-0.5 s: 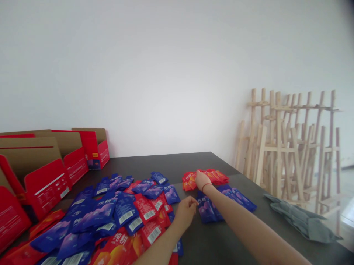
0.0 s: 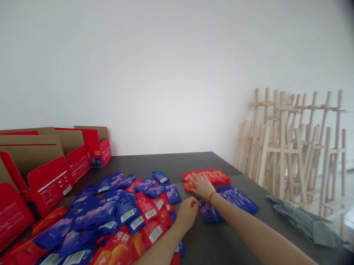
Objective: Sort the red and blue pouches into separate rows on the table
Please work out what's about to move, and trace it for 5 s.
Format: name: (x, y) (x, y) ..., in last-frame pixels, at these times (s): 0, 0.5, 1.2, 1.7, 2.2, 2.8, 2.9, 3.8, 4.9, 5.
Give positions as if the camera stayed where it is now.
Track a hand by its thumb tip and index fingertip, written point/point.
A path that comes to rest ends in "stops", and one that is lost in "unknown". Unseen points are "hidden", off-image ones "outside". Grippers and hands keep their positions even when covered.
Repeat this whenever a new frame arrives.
red pouch: hidden hidden hidden outside outside (195, 262) (197, 246) (198, 218) (205, 221) (205, 220)
left hand: (196, 206)/(200, 207) (196, 206)/(200, 208) (194, 200)/(198, 202) (188, 192)/(191, 192) (189, 193)/(192, 193) (192, 196)/(195, 197) (196, 199)/(199, 202) (198, 197)/(198, 198) (198, 200)/(197, 209) (197, 199)/(197, 209)
right hand: (191, 188)/(191, 179) (187, 188)/(192, 179) (189, 189)/(189, 183) (182, 261)/(177, 236) outside (198, 242)/(188, 238) (204, 227)/(194, 223) (197, 227)/(195, 209) (211, 233)/(197, 222) (211, 233)/(198, 222)

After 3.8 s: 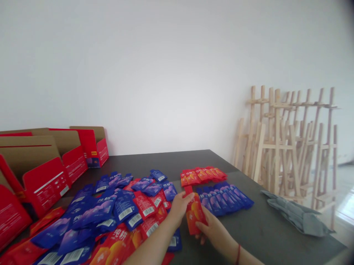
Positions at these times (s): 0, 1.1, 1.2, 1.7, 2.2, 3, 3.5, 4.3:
red pouch: (195, 214) (201, 216) (201, 216) (192, 178) (188, 178) stops
blue pouch: (169, 191) (169, 191) (169, 191) (169, 191) (169, 191) (168, 193) (181, 200) (206, 213)
left hand: (195, 194)/(195, 195) (195, 197)/(194, 206) (194, 196)/(194, 206) (192, 192)/(198, 205) (195, 199)/(198, 203) (188, 192)/(191, 199) (187, 189)/(191, 195) (205, 215)/(202, 214)
right hand: (194, 223)/(192, 205) (207, 228)/(194, 218) (207, 227)/(194, 218) (205, 179)/(195, 174) (195, 185)/(191, 177) (168, 197)/(167, 192) unknown

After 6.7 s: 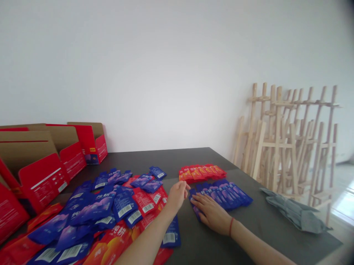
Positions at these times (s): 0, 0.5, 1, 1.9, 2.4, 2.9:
blue pouch: (171, 233) (169, 237) (178, 232) (208, 210) (201, 210) (201, 205)
left hand: (185, 182)/(189, 190) (185, 180)/(190, 187) (185, 180)/(190, 188) (199, 197)/(196, 202) (198, 200)/(196, 202) (187, 185)/(189, 185)
right hand: (200, 214)/(190, 201) (176, 260)/(164, 224) (195, 243)/(178, 229) (215, 210)/(213, 209) (214, 221)/(199, 211) (216, 210)/(203, 201)

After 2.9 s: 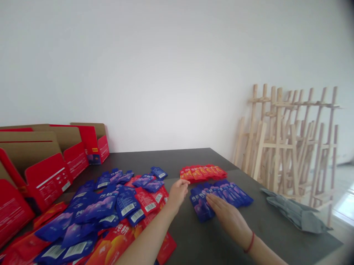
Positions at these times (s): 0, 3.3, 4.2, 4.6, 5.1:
blue pouch: hidden (174, 211) (168, 229) (178, 246) (171, 238)
left hand: (188, 185)/(190, 185) (168, 226)/(172, 223) (169, 263)/(187, 241) (159, 246)/(166, 212) (176, 236)/(174, 245)
right hand: (217, 210)/(204, 201) (184, 209)/(179, 211) (178, 225)/(174, 222) (183, 249)/(176, 221) (180, 255)/(173, 219)

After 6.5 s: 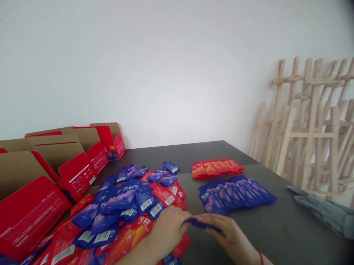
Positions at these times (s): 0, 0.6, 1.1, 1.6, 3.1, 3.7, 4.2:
blue pouch: (202, 225) (206, 203) stops
red pouch: (182, 245) (182, 245) (182, 245) (182, 245) outside outside outside
left hand: (187, 224)/(193, 224) (182, 217)/(190, 211) (176, 213)/(176, 201) (172, 208)/(173, 204) (193, 247)/(189, 254) outside/(197, 252) (195, 243)/(196, 246)
right hand: (207, 228)/(197, 219) (207, 224)/(198, 208) (208, 223)/(199, 207) (206, 223)/(199, 206) (218, 242)/(207, 232) outside outside

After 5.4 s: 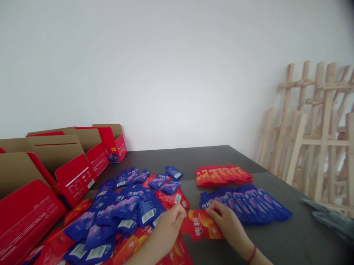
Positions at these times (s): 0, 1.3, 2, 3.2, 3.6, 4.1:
red pouch: (202, 225) (200, 224) (205, 178) (194, 178) stops
left hand: (188, 214)/(184, 224) (194, 220)/(188, 240) (192, 214)/(191, 235) (196, 220)/(196, 244) stops
right hand: (206, 210)/(211, 218) (211, 210)/(207, 212) (214, 189)/(202, 181) (187, 189)/(188, 178) (190, 180)/(190, 173) (193, 181)/(194, 175)

